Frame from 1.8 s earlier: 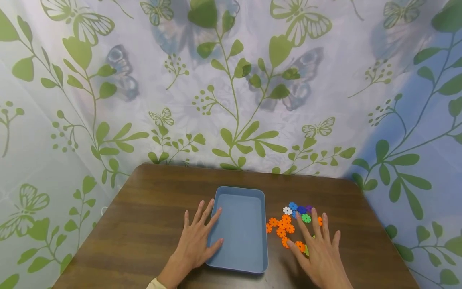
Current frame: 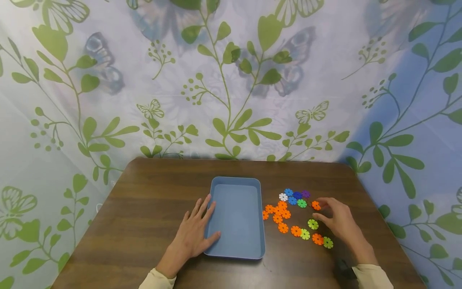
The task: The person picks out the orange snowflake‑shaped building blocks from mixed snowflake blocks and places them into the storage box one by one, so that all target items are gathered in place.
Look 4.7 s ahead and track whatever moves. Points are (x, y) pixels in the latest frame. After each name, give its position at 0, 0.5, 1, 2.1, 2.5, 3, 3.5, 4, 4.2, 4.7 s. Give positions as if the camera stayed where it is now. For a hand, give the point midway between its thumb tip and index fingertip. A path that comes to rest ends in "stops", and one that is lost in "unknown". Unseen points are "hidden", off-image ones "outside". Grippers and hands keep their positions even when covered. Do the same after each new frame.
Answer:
orange snowflake block: (316, 206) (316, 205) (316, 205) (316, 207) (315, 207) (314, 204) (294, 198) (263, 202) (255, 206) (229, 216)
right hand: (319, 210) (320, 206) (319, 207) (320, 208) (320, 209) (320, 205) (299, 199) (269, 205) (261, 208) (234, 218)

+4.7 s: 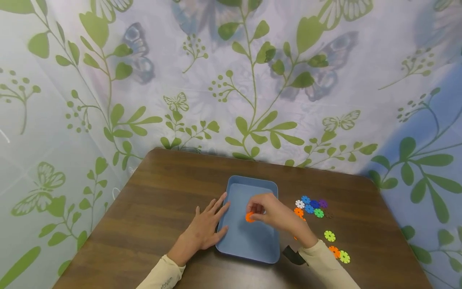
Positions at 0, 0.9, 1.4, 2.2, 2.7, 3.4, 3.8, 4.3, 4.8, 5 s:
orange snowflake block: (250, 217) (237, 235) (237, 238) (237, 240) stops
right hand: (252, 219) (238, 234) (237, 237) (238, 240) (237, 241) (238, 241) (238, 241) (241, 233) (280, 210) (305, 211)

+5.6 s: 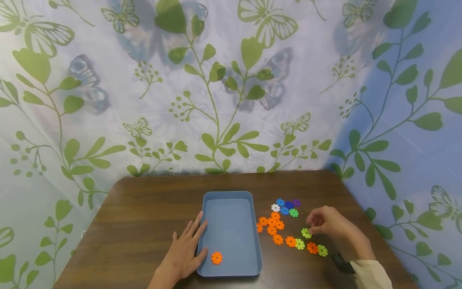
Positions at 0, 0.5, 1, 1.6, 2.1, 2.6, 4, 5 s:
orange snowflake block: (313, 248) (313, 248) (311, 248) (310, 248) (310, 247) (309, 241) (238, 223) (220, 236)
right hand: (313, 231) (320, 251) (319, 251) (316, 250) (317, 248) (316, 245) (238, 223) (220, 235)

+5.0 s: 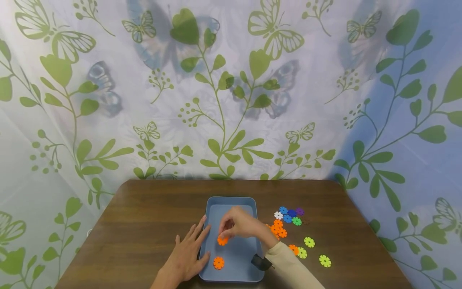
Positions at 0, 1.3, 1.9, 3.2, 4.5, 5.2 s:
orange snowflake block: (223, 239) (220, 246) stops
right hand: (223, 238) (222, 244) (222, 245) (220, 247) (229, 232) (270, 220)

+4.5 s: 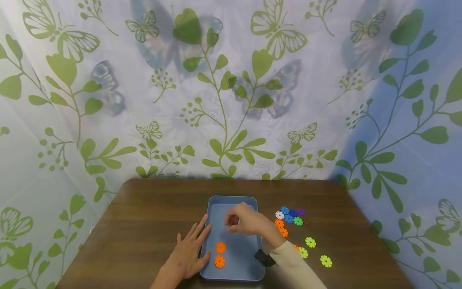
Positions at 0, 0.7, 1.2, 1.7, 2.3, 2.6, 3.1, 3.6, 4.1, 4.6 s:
orange snowflake block: (267, 228) (267, 228) (267, 228) (267, 229) (266, 227) (267, 228) (267, 227) (268, 229) (269, 223) (262, 216)
right hand: (231, 231) (271, 219) (272, 227) (269, 230) (270, 229) (271, 229) (271, 230) (273, 229) (272, 223) (265, 215)

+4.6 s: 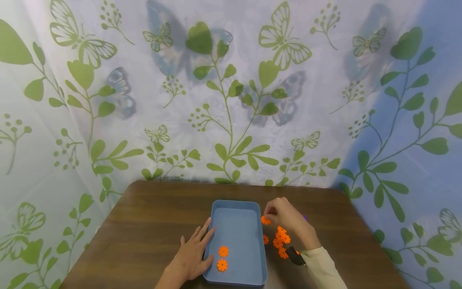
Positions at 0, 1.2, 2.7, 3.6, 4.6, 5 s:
orange snowflake block: (266, 220) (242, 218) (224, 237) stops
right hand: (269, 219) (244, 218) (227, 235) (226, 238) stops

